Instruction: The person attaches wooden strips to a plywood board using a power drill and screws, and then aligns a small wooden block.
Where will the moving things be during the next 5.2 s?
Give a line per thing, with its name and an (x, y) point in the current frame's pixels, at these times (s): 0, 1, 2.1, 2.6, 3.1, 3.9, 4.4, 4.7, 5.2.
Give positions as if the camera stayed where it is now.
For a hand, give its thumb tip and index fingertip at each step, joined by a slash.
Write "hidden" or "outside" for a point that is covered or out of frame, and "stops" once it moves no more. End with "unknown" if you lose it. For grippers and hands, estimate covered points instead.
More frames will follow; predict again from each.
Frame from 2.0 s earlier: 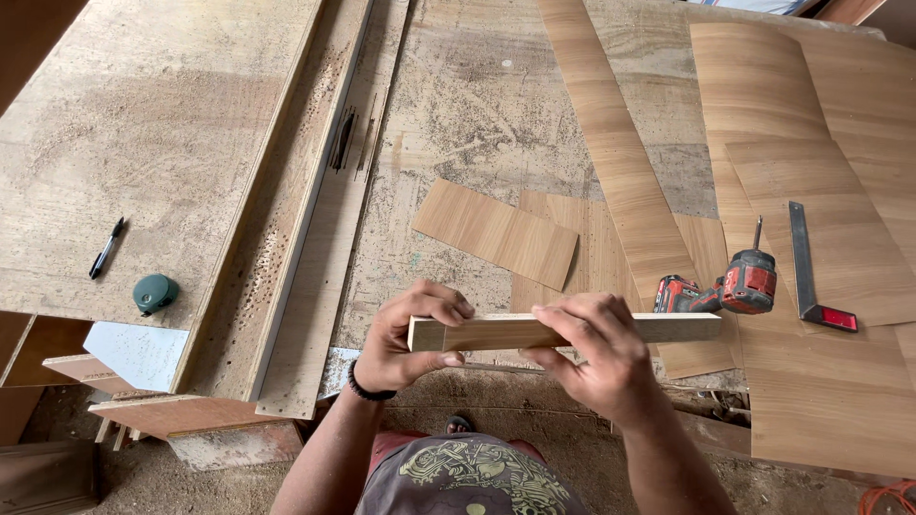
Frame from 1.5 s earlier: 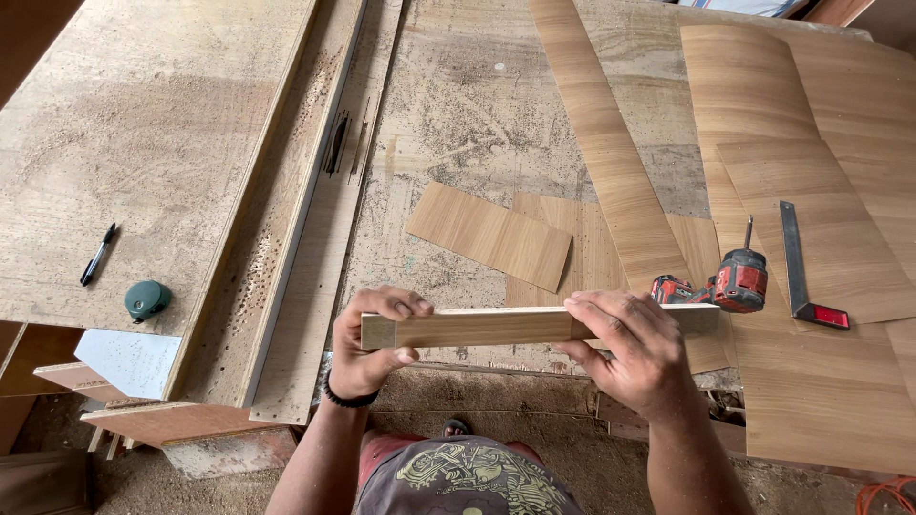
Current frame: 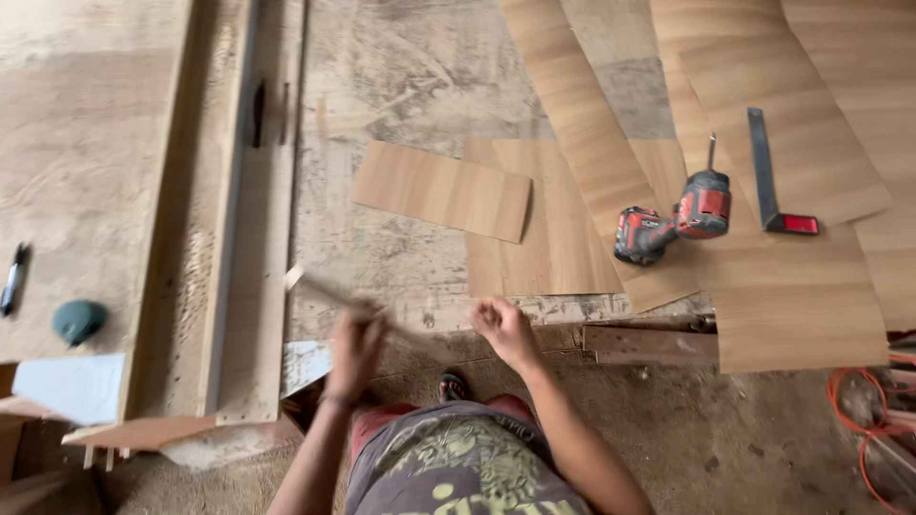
red cordless drill: (676, 225) (676, 225) hidden (639, 233) (433, 253) outside outside outside outside
pale wooden stick: (358, 306) (287, 490) (461, 235) stops
left hand: (387, 317)/(387, 321) (306, 496)/(293, 495) (111, 347)/(89, 338) (115, 330)/(85, 308) (113, 299)/(67, 289) (191, 296)/(195, 282) (184, 294)/(190, 282) (182, 293)/(186, 282) (172, 295)/(183, 286)
right hand: (467, 326)/(475, 315) (569, 348)/(569, 352) (438, 291)/(461, 270) (666, 252)/(697, 262) unknown

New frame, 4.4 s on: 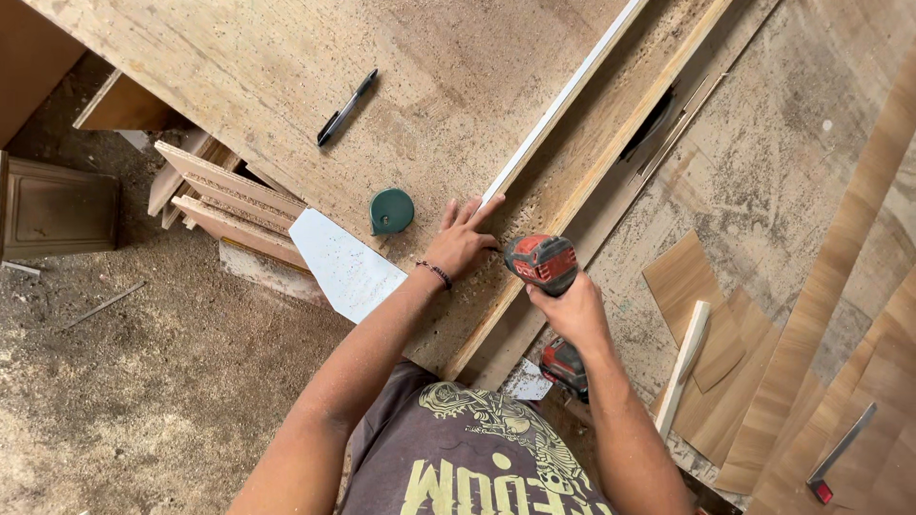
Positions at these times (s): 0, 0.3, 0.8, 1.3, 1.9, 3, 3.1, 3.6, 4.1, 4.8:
red cordless drill: (552, 300) (552, 294) (574, 316) (713, 404) (717, 405) (737, 411) stops
green tape measure: (391, 210) (391, 210) (391, 210) (391, 210) (391, 210) (399, 205) (400, 213) (572, 399) (594, 385) (589, 353)
long plywood channel fence: (580, 143) (580, 143) (580, 143) (580, 143) (584, 128) (596, 129) stops
left hand: (488, 255)/(500, 249) (488, 254)/(498, 247) (483, 252)/(494, 249) (484, 250)/(498, 232) (467, 244)/(483, 235) (430, 221)/(410, 181) (427, 235)/(416, 187) (565, 407)/(573, 410) (558, 343)/(553, 339) (593, 346)/(593, 329)
right hand: (533, 295)/(550, 290) (527, 290)/(547, 283) (542, 309)/(564, 297) (691, 391)/(722, 388) (686, 394)/(705, 381) (567, 429)/(564, 426) (560, 427)/(555, 424) (585, 418)/(567, 368) (602, 394)/(582, 364) (577, 368)/(609, 306)

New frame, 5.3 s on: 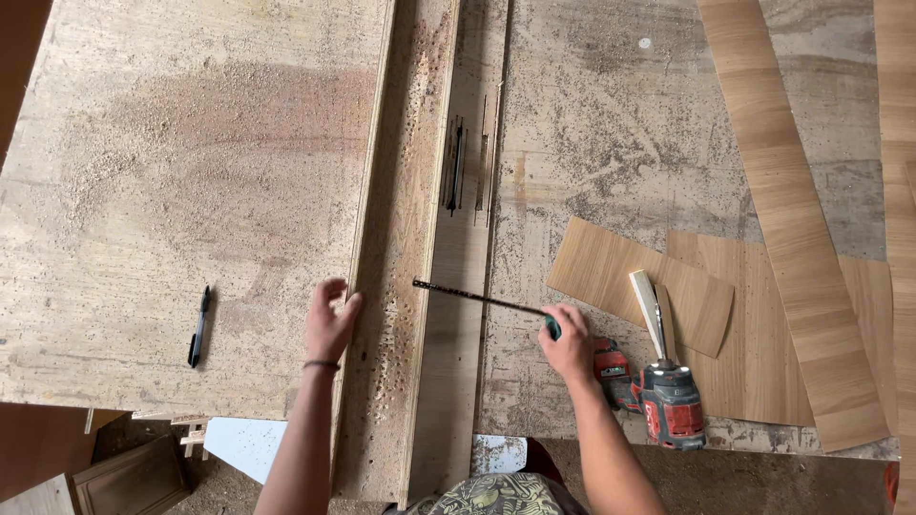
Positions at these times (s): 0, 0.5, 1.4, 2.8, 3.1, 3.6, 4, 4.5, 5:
green tape measure: (552, 326) (568, 285) (557, 262) (541, 240) (530, 229) (529, 226) (529, 225) (528, 226) (517, 258)
left hand: (362, 297)/(346, 283) (363, 292)/(349, 269) (362, 281)/(348, 257) stops
right hand: (544, 327)/(542, 309) (558, 292)/(558, 277) (549, 270)/(541, 252) (532, 243)/(533, 228) (521, 230)/(524, 212) (518, 228)/(520, 211) (517, 226)/(519, 209) (516, 226)/(518, 209) (507, 260)/(514, 224)

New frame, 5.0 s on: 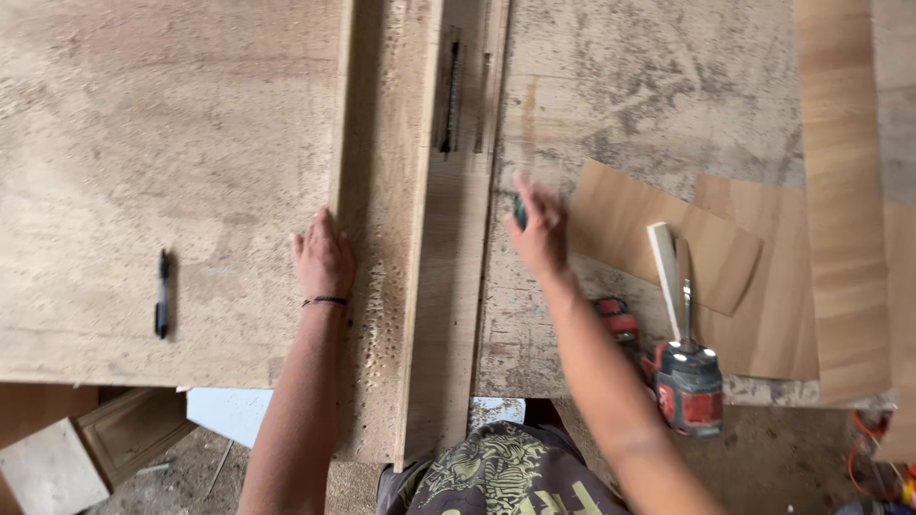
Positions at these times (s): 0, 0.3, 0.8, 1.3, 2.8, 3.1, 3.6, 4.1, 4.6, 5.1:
green tape measure: (520, 212) (530, 285) stops
small brown veneer strip: (686, 279) (686, 279) (688, 281) outside (443, 201) (430, 195) (451, 235) (426, 194) stops
right hand: (507, 215)/(517, 175) (505, 347)/(514, 314) (695, 325)/(703, 322) (824, 354)/(869, 345) (436, 212)/(447, 186) (433, 222)/(445, 191) (462, 239)/(465, 249) (431, 193)/(441, 162) (433, 184)/(445, 162) (434, 183)/(447, 162)

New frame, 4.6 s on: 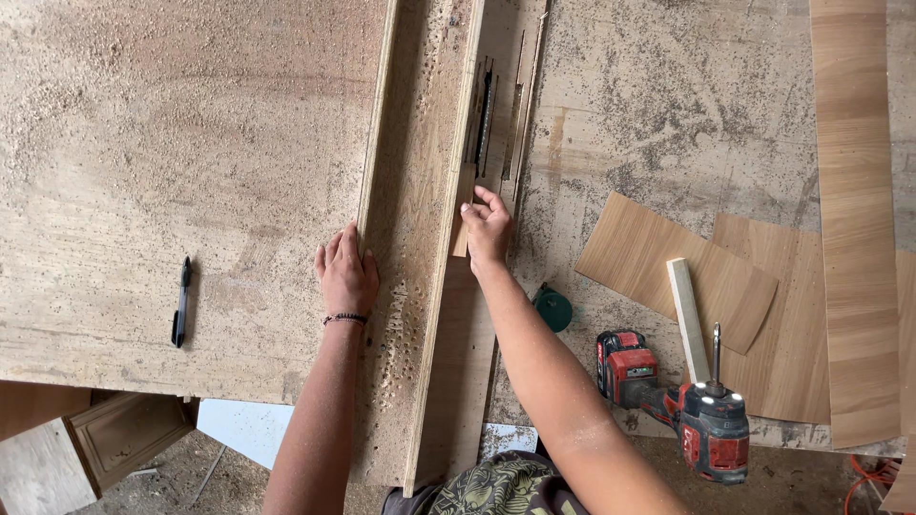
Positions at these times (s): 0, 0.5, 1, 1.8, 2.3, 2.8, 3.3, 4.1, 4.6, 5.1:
green tape measure: (554, 309) (554, 309) (554, 309) (512, 315) (535, 304) (550, 200) stops
small brown veneer strip: (464, 210) (462, 210) (532, 237) (600, 243) stops
left hand: (369, 256)/(354, 224) (369, 256)/(354, 225) (369, 255)/(355, 225) (380, 260)/(368, 227) (424, 286)/(412, 267) (369, 242)/(356, 219) stops
right hand: (463, 205)/(476, 184) (463, 204)/(478, 184) (532, 238)/(548, 219) (496, 336)/(525, 280) (522, 309)/(515, 275) (540, 214)/(541, 182) (539, 205)/(540, 176) stops

